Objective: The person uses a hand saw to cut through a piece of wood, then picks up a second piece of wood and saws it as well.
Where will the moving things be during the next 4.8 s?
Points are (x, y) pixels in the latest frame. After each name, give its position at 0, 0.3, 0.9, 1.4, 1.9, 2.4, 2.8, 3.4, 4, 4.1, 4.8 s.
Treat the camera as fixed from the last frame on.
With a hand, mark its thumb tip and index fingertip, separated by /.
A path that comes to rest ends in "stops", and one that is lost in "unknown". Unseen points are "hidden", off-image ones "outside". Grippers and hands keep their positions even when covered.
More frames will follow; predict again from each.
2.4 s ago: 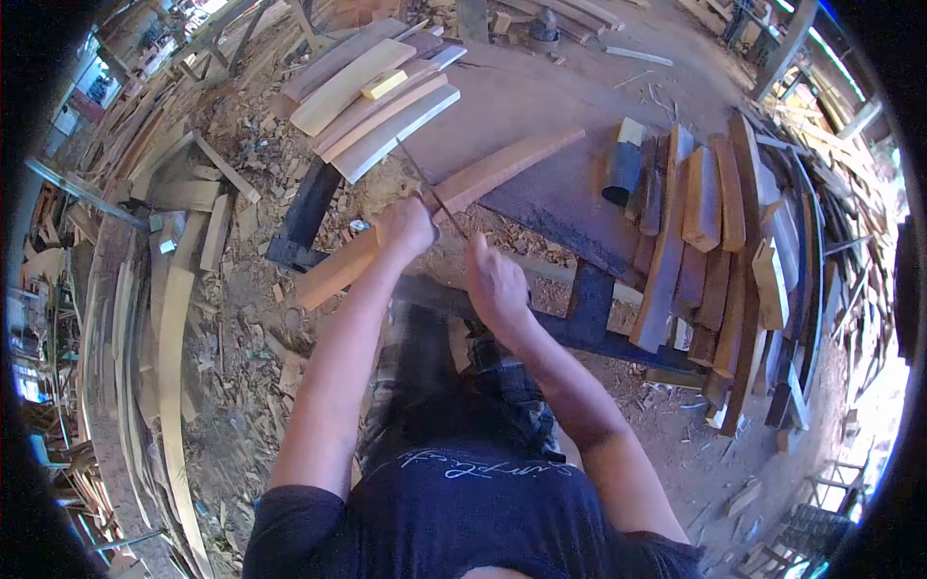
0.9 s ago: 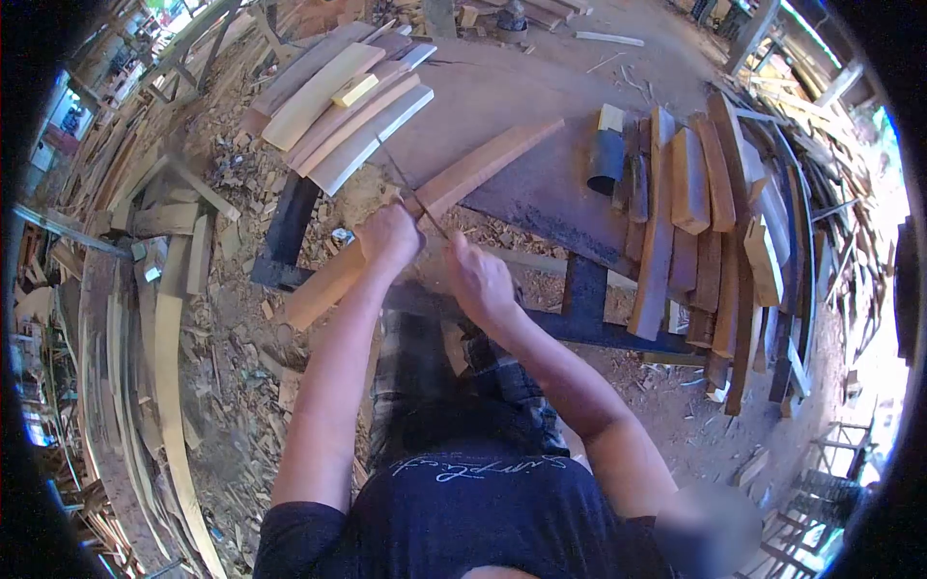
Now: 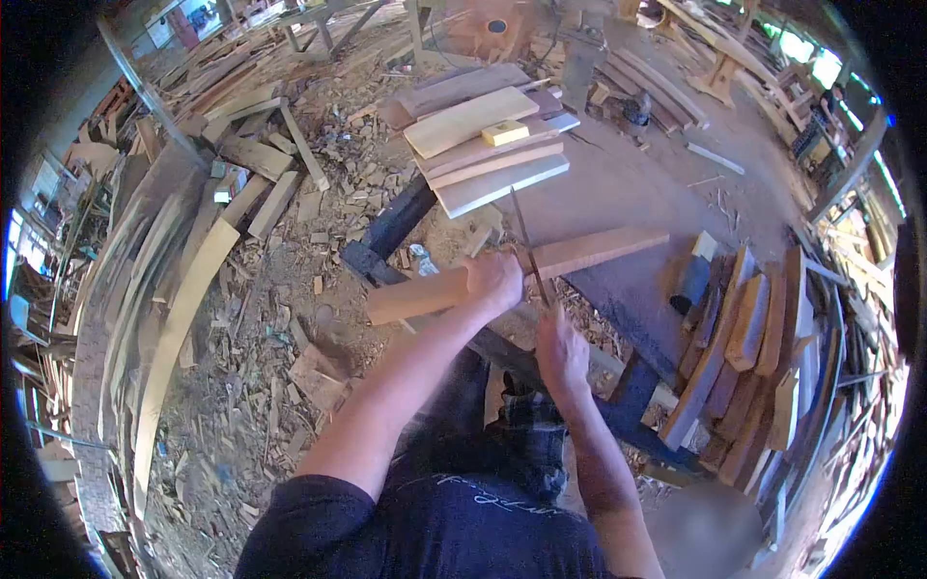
thin-bladed hand saw: (533, 261) (533, 265) (526, 245) (527, 247) (534, 267) (525, 244) (524, 242) (533, 264) (523, 239) (533, 264) (525, 242)
right hand: (545, 326)/(553, 324) (546, 327)/(555, 331) (539, 304)/(548, 300) (542, 313)/(552, 314) (547, 329)/(557, 326) (538, 303)/(549, 304) (540, 307)/(549, 302) (549, 326)/(557, 322) (539, 303)/(547, 301) (546, 317)/(554, 314) (541, 307)/(550, 302)

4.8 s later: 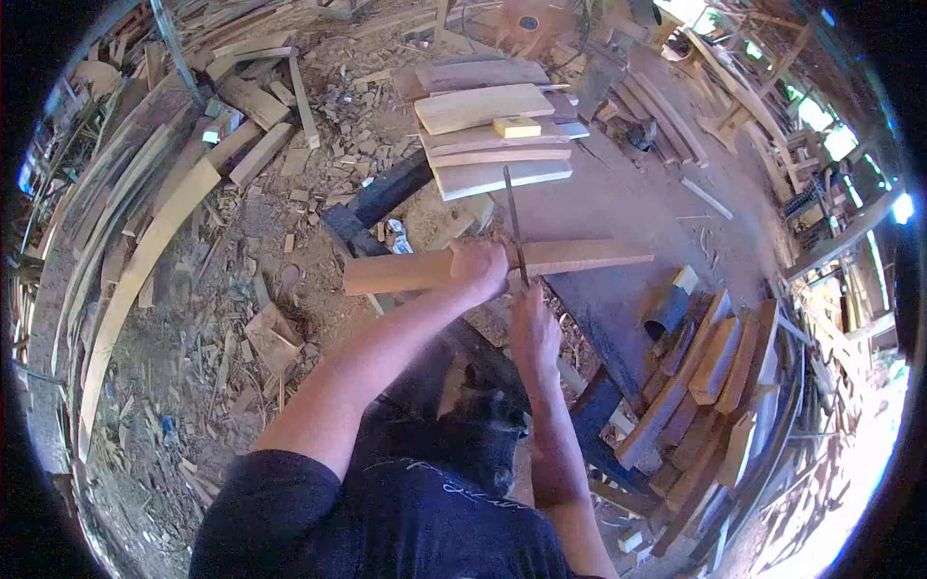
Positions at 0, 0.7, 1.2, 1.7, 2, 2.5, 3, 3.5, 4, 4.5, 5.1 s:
thin-bladed hand saw: (519, 239) (516, 235) (521, 253) (520, 255) (521, 256) (520, 259) (518, 239) (521, 251) (523, 270) (521, 249) (522, 265)
left hand: (496, 269)/(493, 250) (495, 268)/(490, 254) (495, 267)/(490, 257) (493, 268)/(490, 264) stops
right hand: (522, 306)/(531, 304) (522, 293)/(531, 290) (520, 315)/(532, 312) (524, 317)/(534, 318) (522, 315)/(533, 316) (523, 320)/(533, 325) (520, 301)/(530, 297) (519, 316)/(530, 317) (521, 331)/(531, 334) (519, 314)/(529, 318) (522, 319)/(532, 320)

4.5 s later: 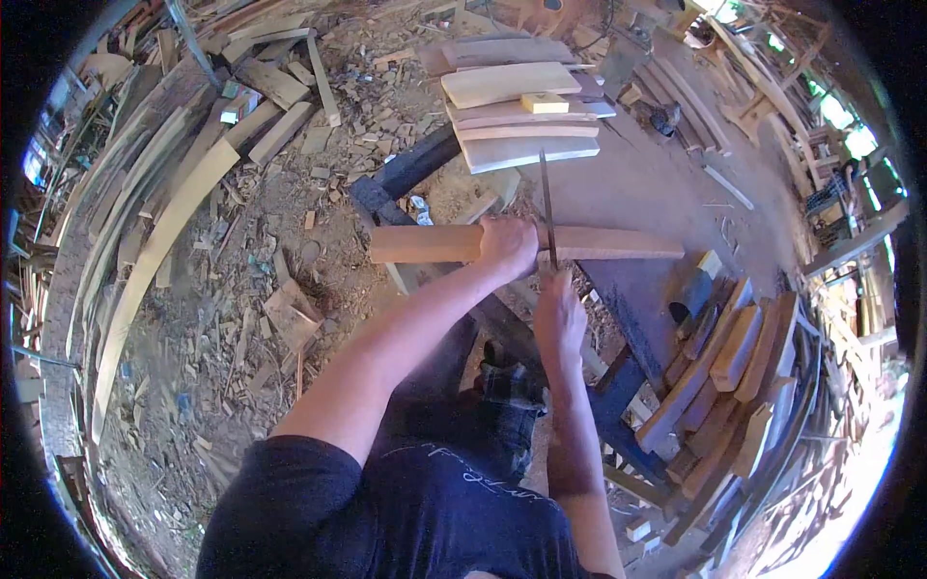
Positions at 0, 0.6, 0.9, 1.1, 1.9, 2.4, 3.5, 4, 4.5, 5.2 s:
thin-bladed hand saw: (550, 223) (551, 239) (550, 213) (551, 236) (551, 235) (549, 219) (548, 217) (551, 231) (552, 249) (551, 243)
right hand: (546, 289)/(556, 293) (550, 294)/(559, 295) (548, 274)/(559, 276) (551, 296)/(559, 300) (550, 294)/(559, 298) (548, 280)/(559, 284) (544, 275)/(556, 277) (548, 295)/(559, 297) (556, 314)/(563, 310) (553, 299)/(560, 299)

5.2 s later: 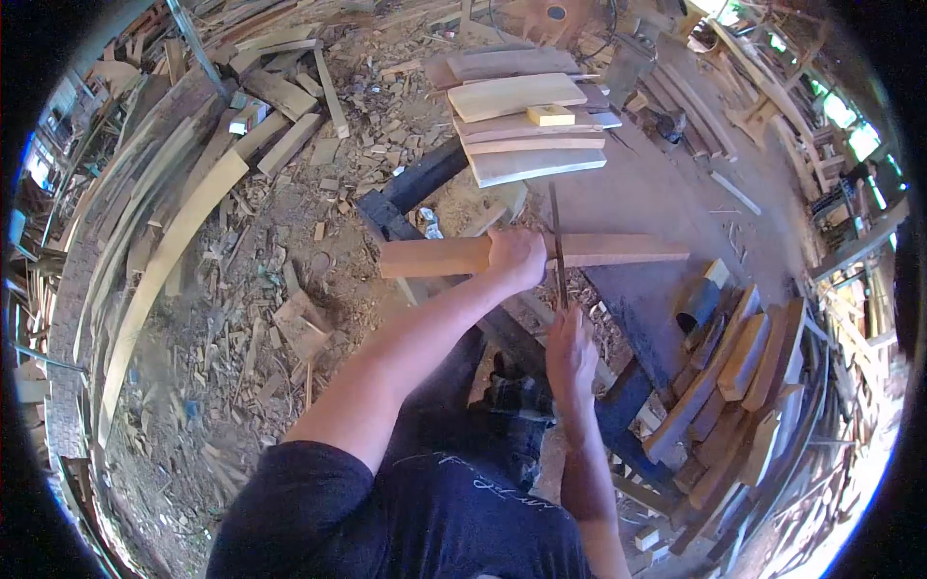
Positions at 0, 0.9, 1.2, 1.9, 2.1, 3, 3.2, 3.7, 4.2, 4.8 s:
thin-bladed hand saw: (559, 256) (561, 241) (562, 262) (569, 266) (568, 255) (575, 276) (613, 331) (609, 312) (596, 299) (561, 236)
right hand: (561, 312)/(568, 312) (559, 300)/(569, 304) (563, 325)/(573, 327) (574, 327)/(579, 328) (574, 315)/(579, 315) (583, 344)/(590, 343) (612, 393)/(617, 399) (598, 383)/(600, 393) (585, 369)/(592, 375) (559, 297)/(567, 303)

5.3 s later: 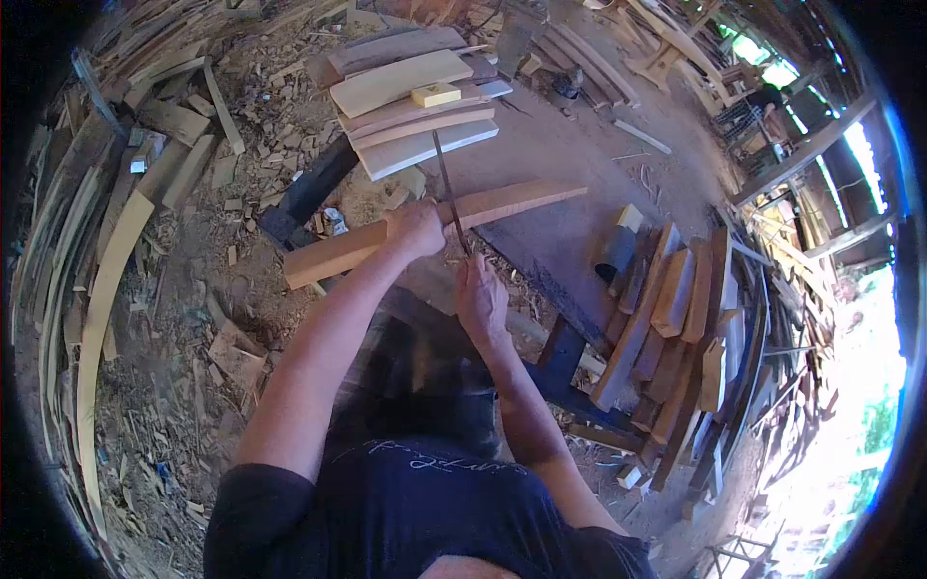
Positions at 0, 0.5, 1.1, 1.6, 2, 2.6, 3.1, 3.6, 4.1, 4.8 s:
thin-bladed hand saw: (452, 206) (451, 197) (447, 195) (451, 211) (451, 212) (448, 199) (455, 218) (450, 197) (453, 195) (451, 187)
right hand: (465, 266)/(472, 270) (461, 261)/(471, 259) (459, 256)/(469, 259) (461, 272)/(471, 269) (459, 269)/(468, 262) (457, 260)/(466, 252) (464, 288)/(473, 281) (461, 262)/(470, 257) (464, 263)/(470, 256) (457, 250)/(465, 246)

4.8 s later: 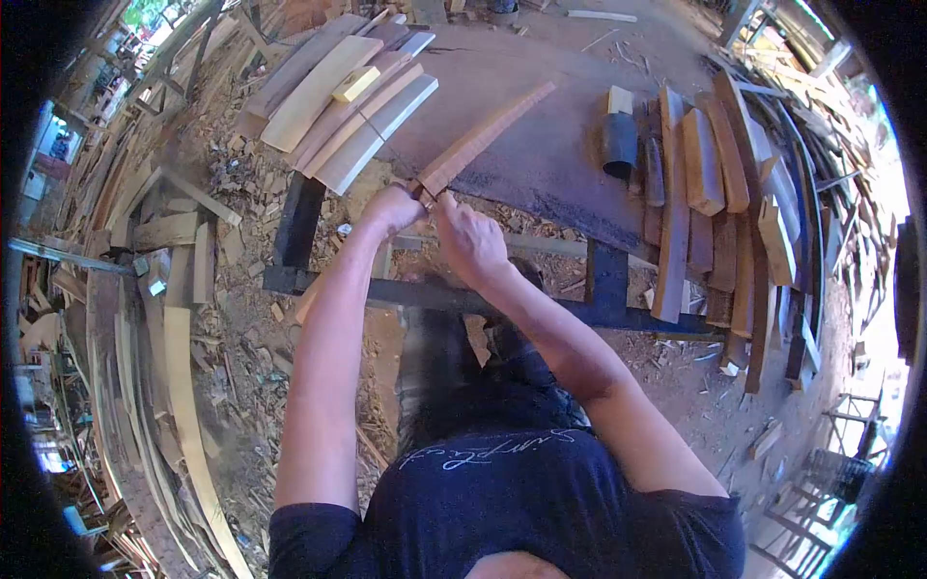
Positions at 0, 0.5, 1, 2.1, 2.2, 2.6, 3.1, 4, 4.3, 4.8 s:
thin-bladed hand saw: (407, 164) (422, 183) (427, 189) (402, 161) (401, 162) (411, 170) (429, 192) (425, 189) (434, 200) (419, 185)
left hand: (422, 218)/(414, 209) (419, 214)/(411, 208) (419, 223)/(414, 220) (399, 195)/(406, 188) (389, 195)/(383, 203) (393, 191)/(386, 206) (392, 190)/(389, 205) (393, 188)/(394, 209) stops
right hand: (445, 221)/(452, 212) (463, 243)/(468, 232) (472, 251)/(477, 242) (446, 220)/(448, 211) (443, 220)/(446, 209) (452, 228)/(454, 213) (473, 249)/(474, 236) (469, 245)/(473, 233) (479, 253)/(481, 235) (468, 242)/(471, 231)

